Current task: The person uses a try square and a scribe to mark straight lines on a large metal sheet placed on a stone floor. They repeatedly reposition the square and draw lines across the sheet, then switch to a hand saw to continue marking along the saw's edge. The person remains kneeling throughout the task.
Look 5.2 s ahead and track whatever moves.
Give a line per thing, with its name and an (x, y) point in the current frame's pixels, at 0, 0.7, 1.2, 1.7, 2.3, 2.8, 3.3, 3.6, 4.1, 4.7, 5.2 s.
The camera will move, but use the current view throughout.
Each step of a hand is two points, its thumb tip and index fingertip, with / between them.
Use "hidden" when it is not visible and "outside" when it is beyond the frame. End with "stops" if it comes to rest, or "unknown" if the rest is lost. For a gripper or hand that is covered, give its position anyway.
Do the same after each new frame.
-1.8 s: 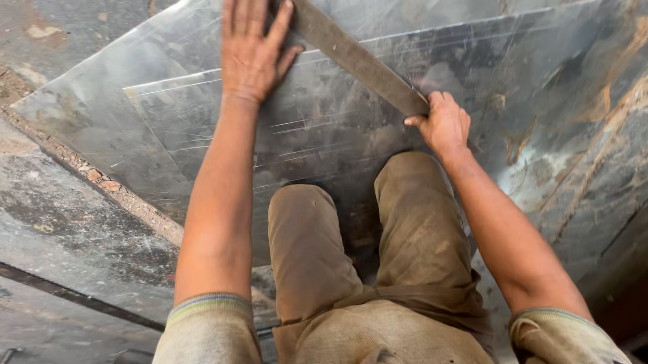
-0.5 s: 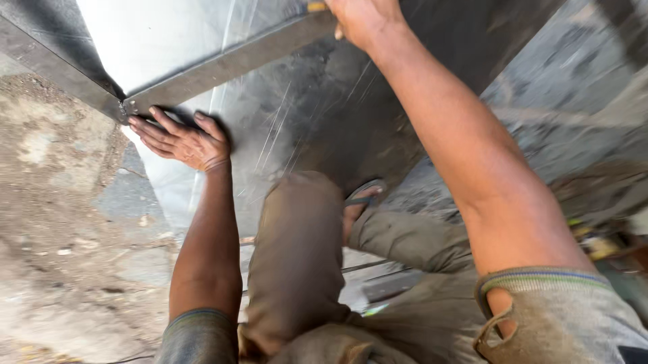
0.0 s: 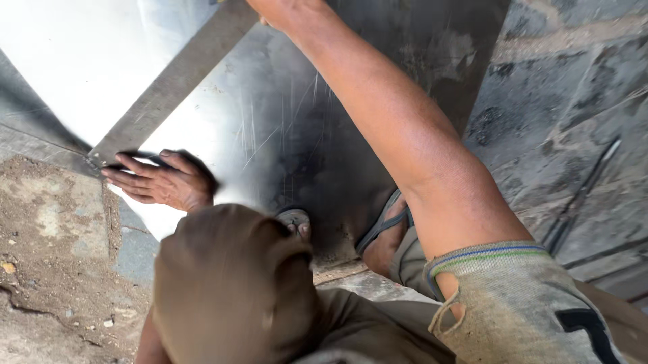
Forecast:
steel L-shaped try square: (182, 76) (344, 115) (307, 153) (303, 155) (303, 155) (303, 156) (311, 155) (301, 154) (297, 151) (298, 156) (304, 156)
yellow and black scribe: hidden (431, 127) (390, 150) (384, 148) (378, 150) (379, 147) (377, 143) (369, 143) (371, 139) (360, 147) (354, 144)
left hand: (164, 149)/(117, 157) (159, 126)/(130, 94) (200, 143)/(192, 107) (193, 145)/(176, 117) (183, 144)/(172, 119) (189, 147)/(174, 125) (185, 151)/(173, 124) (192, 146)/(173, 117) (198, 144)/(181, 116) (188, 152)/(172, 123) (189, 149)/(179, 135)
right hand: (293, 57)/(289, 25) (427, 147)/(435, 118) (384, 167)/(395, 146) (381, 167)/(390, 148) (381, 168)/(386, 150) (380, 163)/(386, 147) (376, 161)/(385, 142) (367, 166)/(378, 148) (369, 163)/(382, 143) (361, 168)/(370, 146) (361, 165)/(370, 142)

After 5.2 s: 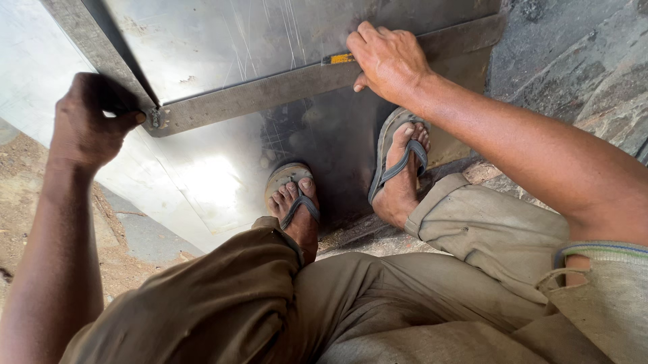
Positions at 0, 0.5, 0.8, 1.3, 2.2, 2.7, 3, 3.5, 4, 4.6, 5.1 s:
steel L-shaped try square: (278, 89) (267, 3) outside outside outside outside outside outside outside outside outside
yellow and black scribe: (341, 59) outside hidden outside hidden hidden hidden hidden outside hidden hidden
left hand: (141, 109)/(123, 94) (41, 48)/(3, 29) unknown
right hand: (358, 86)/(360, 48) (367, 9)/outside unknown

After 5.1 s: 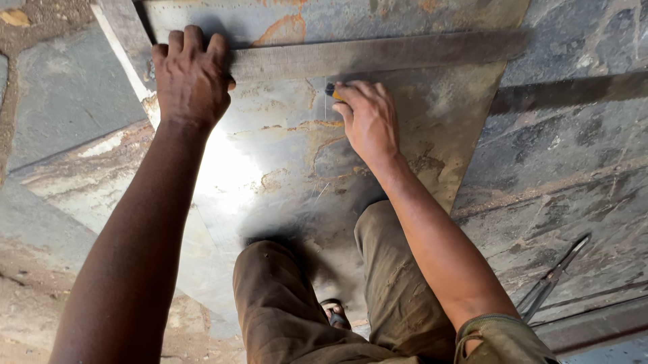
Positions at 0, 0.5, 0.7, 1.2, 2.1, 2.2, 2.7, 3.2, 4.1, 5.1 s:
steel L-shaped try square: (299, 62) (299, 59) (302, 44) (243, 110) (191, 250) (246, 287) stops
yellow and black scribe: (335, 93) (332, 147) (322, 209) (466, 233) outside outside (602, 324) (516, 105) (536, 75) hidden
long dark saw blade: (572, 93) (572, 93) (572, 93) (572, 93) (572, 93) (572, 93) (578, 81) (576, 70) outside hidden
left hand: (230, 85)/(212, 54) (226, 80)/(207, 52) (229, 87)/(207, 63) (231, 256)/(201, 251) (250, 322)/(230, 327) (263, 293)/(241, 294) (292, 250)/(262, 247) unknown
right hand: (337, 108)/(338, 89) (328, 151)/(339, 146) (327, 225)/(327, 216) (465, 239)/(469, 226) outside outside (582, 332)/(609, 307) (512, 111)/(539, 73) (524, 102)/(541, 58) (612, 149)/(638, 111)

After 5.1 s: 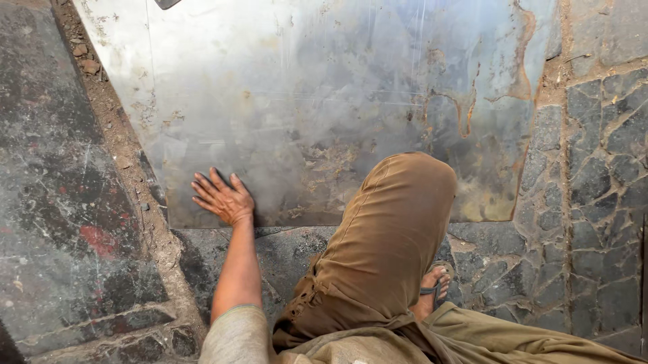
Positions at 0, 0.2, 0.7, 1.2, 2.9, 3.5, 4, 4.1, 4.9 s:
yellow and black scribe: hidden hidden hidden (404, 125) (444, 139) (444, 138) (444, 143) (448, 143) (456, 143)
long dark saw blade: hidden hidden (504, 13) (362, 131) (337, 150) (332, 149) (343, 150) (355, 151) (338, 150)
large rust-stained grey metal sheet: (339, 106) (326, 115) (328, 104) (336, 106) stops
left hand: (234, 174)/(211, 167) (206, 174)/(183, 167) (199, 173)/(171, 168) (248, 130)/(217, 117) (243, 142)/(236, 148) (256, 130)/(235, 129) (260, 124)/(238, 103) (262, 126)/(235, 108) (263, 124)/(239, 108)
right hand: (512, 277)/(524, 281) (511, 270)/(521, 273) (493, 143)/(500, 141) (397, 124)/(408, 122) (439, 144)/(451, 123) (440, 144)/(450, 122) (449, 149)/(445, 133) (445, 151)/(450, 132) (443, 151)/(456, 135)

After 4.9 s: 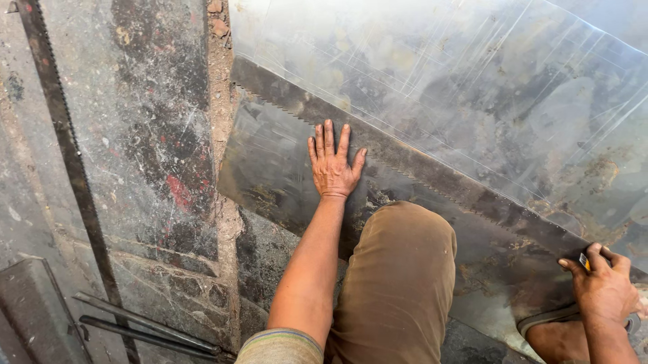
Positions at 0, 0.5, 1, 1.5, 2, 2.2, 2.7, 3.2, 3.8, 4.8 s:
yellow and black scribe: (586, 263) (582, 262) (575, 253) (575, 256) (575, 254) (578, 255) (577, 255) (580, 257) (577, 255) (570, 250)
long dark saw blade: (425, 170) (449, 183) (449, 180) (474, 196) (468, 190) (460, 186) (457, 185) (433, 173) (446, 179) (479, 197)
left hand: (364, 149)/(346, 123) (362, 148)/(344, 121) (360, 144)/(339, 119) (361, 149)/(343, 121) (360, 146)/(341, 120) (360, 146)/(342, 120) (364, 148)/(345, 121) (363, 150)/(345, 124) (362, 147)/(343, 121) (350, 152)/(332, 130)
right hand: (562, 262)/(592, 253) (561, 259)/(592, 244) (564, 258)/(596, 241) (566, 256)/(596, 240) (564, 258)/(595, 241) (564, 256)/(592, 241) (559, 259)/(590, 249) (558, 248)/(576, 254) (558, 257)/(585, 249) (570, 259)/(597, 242)

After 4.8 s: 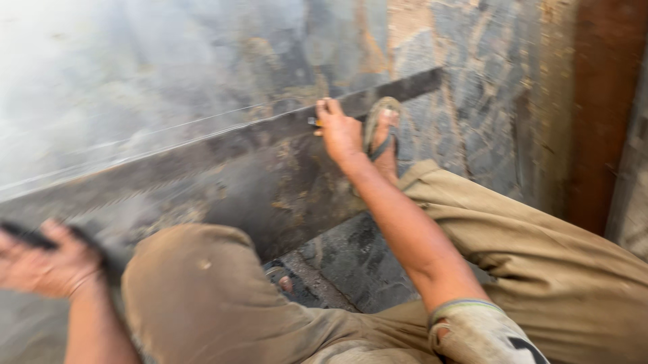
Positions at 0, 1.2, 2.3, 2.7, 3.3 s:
yellow and black scribe: (316, 122) outside outside outside outside
long dark saw blade: (218, 150) (107, 189) (81, 196) (70, 200) (62, 214)
left hand: (58, 230)/(7, 233) (65, 217)/(0, 216) stops
right hand: (322, 128)/(321, 102) outside outside outside outside

